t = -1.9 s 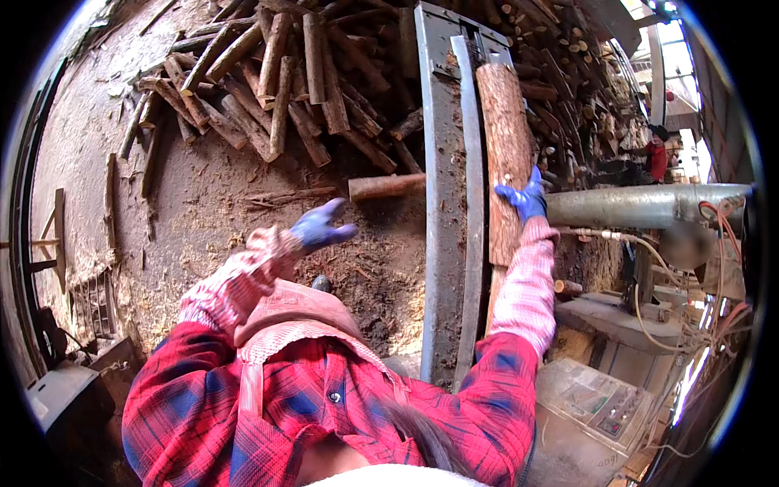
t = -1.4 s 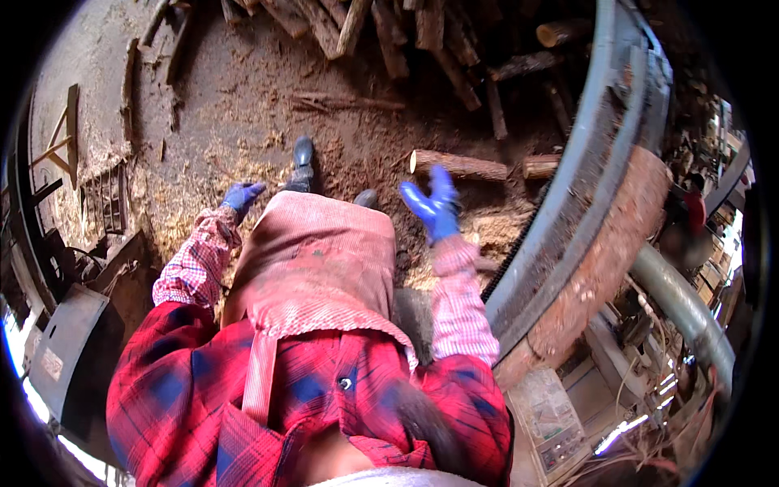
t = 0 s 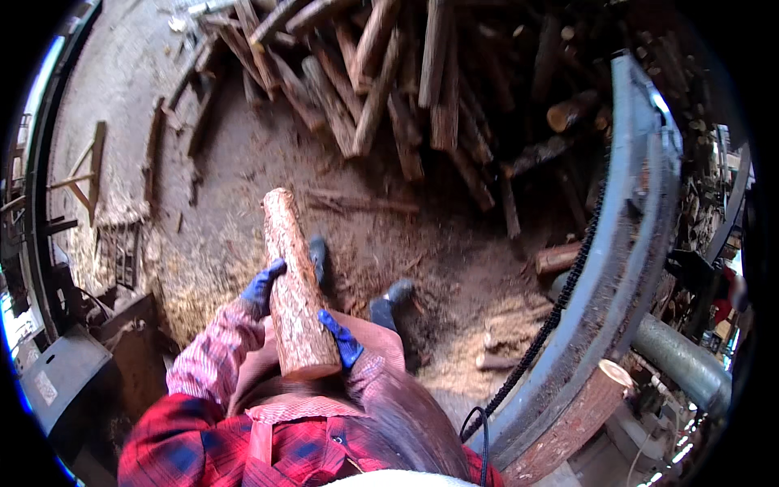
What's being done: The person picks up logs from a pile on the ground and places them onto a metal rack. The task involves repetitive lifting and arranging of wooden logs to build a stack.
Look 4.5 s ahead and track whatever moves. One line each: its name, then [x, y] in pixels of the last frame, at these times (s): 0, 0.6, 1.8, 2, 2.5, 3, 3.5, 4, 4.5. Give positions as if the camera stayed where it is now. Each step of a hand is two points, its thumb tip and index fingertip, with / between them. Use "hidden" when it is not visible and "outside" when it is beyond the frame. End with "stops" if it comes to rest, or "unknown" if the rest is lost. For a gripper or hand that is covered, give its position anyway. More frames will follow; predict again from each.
short reddish-brown log: [296, 286] [690, 351] [640, 341] [544, 479] stops
log with flaky orange bark: [377, 95] [377, 95] [377, 95] [377, 95] [376, 170] [341, 264] hidden [655, 394] outside
left hand: [286, 259]/[309, 260] [668, 425]/[716, 333] [295, 237]/[292, 236] [317, 268]/[314, 269] [353, 265]/[352, 265] [324, 255]/[338, 259] [678, 314]/[663, 268] [381, 270]/[370, 251] [232, 313]/[235, 316]
right hand: [343, 318]/[333, 306] [646, 383]/[679, 346] [593, 338]/[635, 324] [403, 222]/[426, 203] [382, 186]/[392, 174] [383, 273]/[366, 272] [542, 368]/[588, 315] [626, 316]/[647, 295] [382, 324]/[416, 283]

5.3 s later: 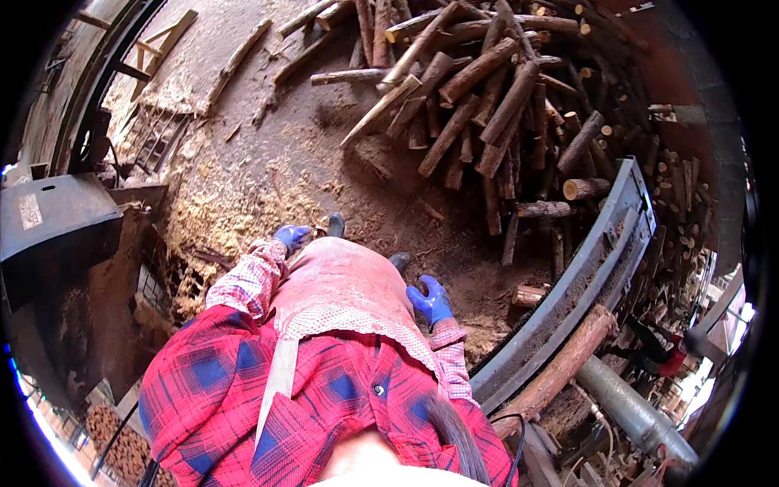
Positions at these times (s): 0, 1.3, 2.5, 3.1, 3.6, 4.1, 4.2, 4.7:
straight grey-brown log: [511, 101] [404, 114] [584, 364] [543, 457] stops
brown log with peeling bark: [478, 71] [378, 107] [513, 250] [605, 374] [524, 384] [619, 383] [653, 364] [601, 306]
left hand: [309, 228]/[303, 233] [371, 139]/[362, 130] [487, 255]/[492, 232] [564, 384]/[593, 355] [504, 337]/[537, 352] [620, 342]/[659, 362] [595, 325]/[638, 335] [374, 245]/[360, 214]
right hand: [408, 291]/[425, 277] [408, 119]/[409, 119] [551, 356]/[581, 364] [507, 385]/[529, 387] [501, 408]/[542, 389] [585, 397]/[607, 372] [633, 385]/[654, 374] [573, 312]/[600, 308]

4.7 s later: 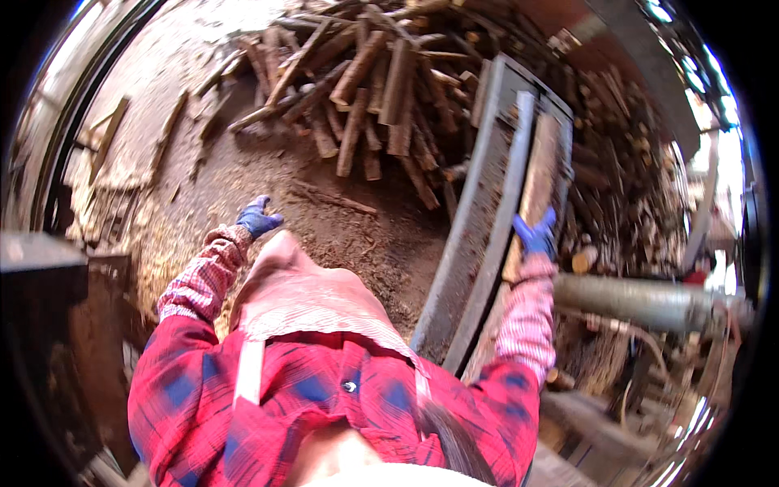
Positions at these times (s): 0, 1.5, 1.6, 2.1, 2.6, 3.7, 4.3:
brown log with peeling bark: [536, 189] hidden hidden [523, 258] [523, 258] hidden hidden
smooth orange-red log: [358, 67] [382, 25] [389, 15] [454, 9] [580, 125] [543, 128] [543, 128]
left hand: [281, 218]/[267, 198] [357, 73]/[353, 75] [352, 70]/[354, 78] [380, 101]/[388, 105] [504, 137]/[505, 112] [323, 168]/[318, 174] [277, 187]/[273, 195]
right hand: [514, 217]/[548, 206] [490, 130]/[516, 120] [486, 132]/[512, 119] [385, 106]/[408, 111] [538, 183]/[580, 181] [475, 214]/[512, 208] [422, 199]/[451, 181]

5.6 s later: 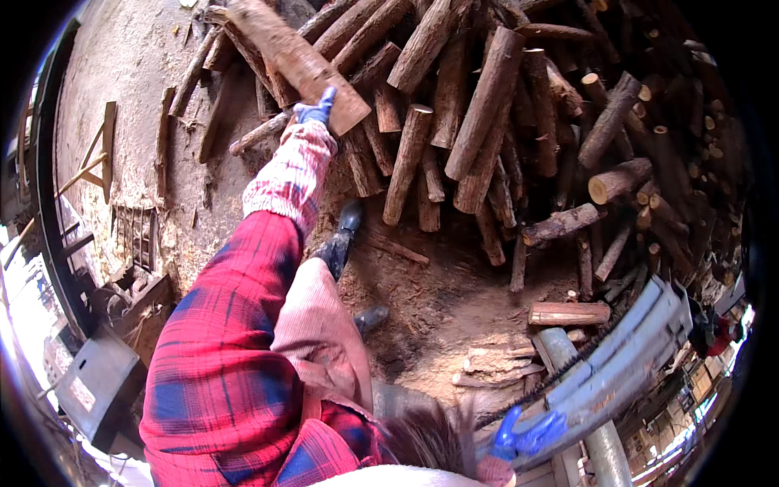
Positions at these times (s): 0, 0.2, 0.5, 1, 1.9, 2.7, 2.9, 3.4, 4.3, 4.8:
slightly bent brown log: [298, 61] [282, 66] [225, 177] stops
thick rough tan log: [426, 46] [426, 46] [418, 53] [427, 64] [386, 132] outside [492, 484] outside stops
smooth pale brown log: [483, 103] [483, 103] [483, 103] [483, 103] [483, 103] [483, 103] [483, 103] [483, 103] [490, 112] [407, 225]
long rough reddish log: hidden hidden hidden hidden hidden hidden hidden [311, 211] [344, 117] [335, 151]
left hand: [331, 91]/[300, 110] [330, 98]/[288, 111] [424, 87]/[394, 51] [419, 111]/[407, 98] [378, 129]/[385, 130] [519, 459]/[551, 428] [376, 339]/[394, 333] [334, 347]/[329, 325] [343, 148]/[320, 121] [340, 179]/[316, 162]
right hand: [520, 409]/[559, 411] [523, 406]/[548, 403] [524, 403]/[546, 391] [508, 363]/[543, 362] [361, 208]/[380, 193] outside outside [442, 457]/[473, 458] [477, 129]/[516, 144] [409, 252]/[416, 241]

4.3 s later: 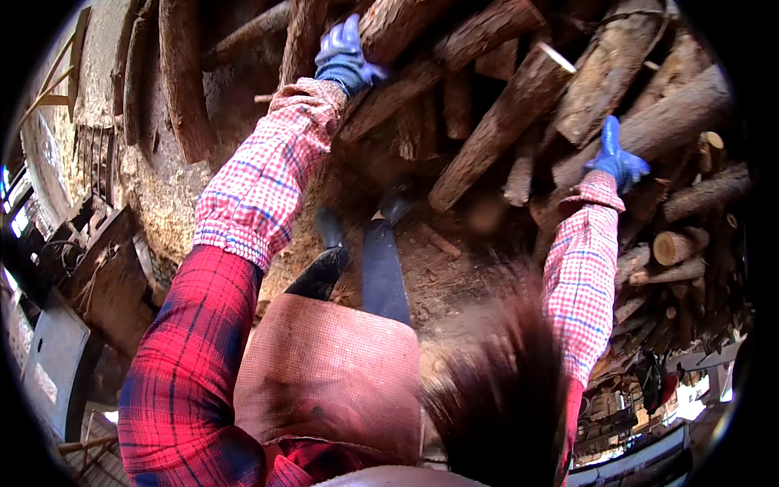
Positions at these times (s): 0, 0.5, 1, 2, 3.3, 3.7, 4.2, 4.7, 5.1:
smooth pale brown log: [645, 122] [499, 285] [446, 257] outside outside outside hidden hidden hidden
long rough reddish log: [396, 24] [369, 72] [340, 104] outside outside outside outside stops
thick rough brown log: [607, 179] [607, 179] [607, 179] [607, 179] [607, 179] [607, 179] [607, 179] [607, 179] [578, 175]
left hand: [384, 71]/[353, 18] [367, 123]/[330, 83] [366, 102]/[334, 65] outside unknown
right hand: [601, 124]/[635, 169] [471, 308]/[478, 275] [426, 323]/[427, 298] outside outside outside [442, 467]/[518, 460] [535, 216]/[578, 220] [549, 188]/[574, 181]

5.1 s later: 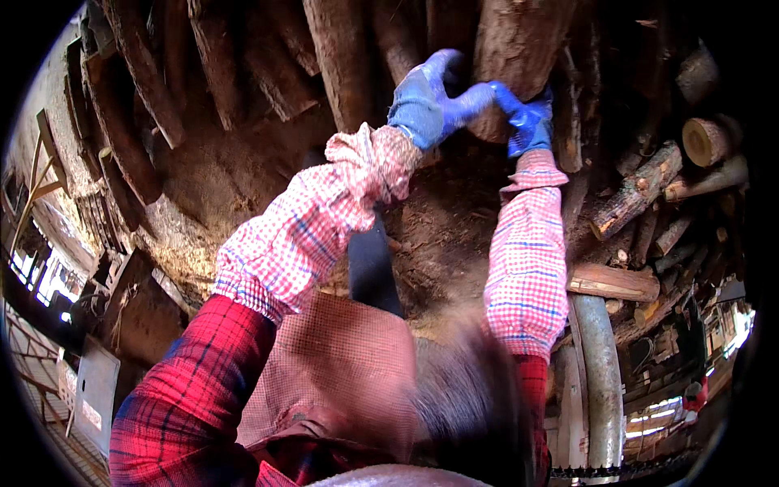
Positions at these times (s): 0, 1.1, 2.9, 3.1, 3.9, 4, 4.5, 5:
thick rough brown log: [517, 55] hidden outside stops
pale log with stripped bark: hidden hidden hidden hidden outside [62, 197] hidden outside
right hand: [494, 91]/[536, 73] outside [373, 486]/[430, 484] [358, 388]/[424, 332] [369, 16]/[395, 7] [306, 243]/[331, 198] outside outside

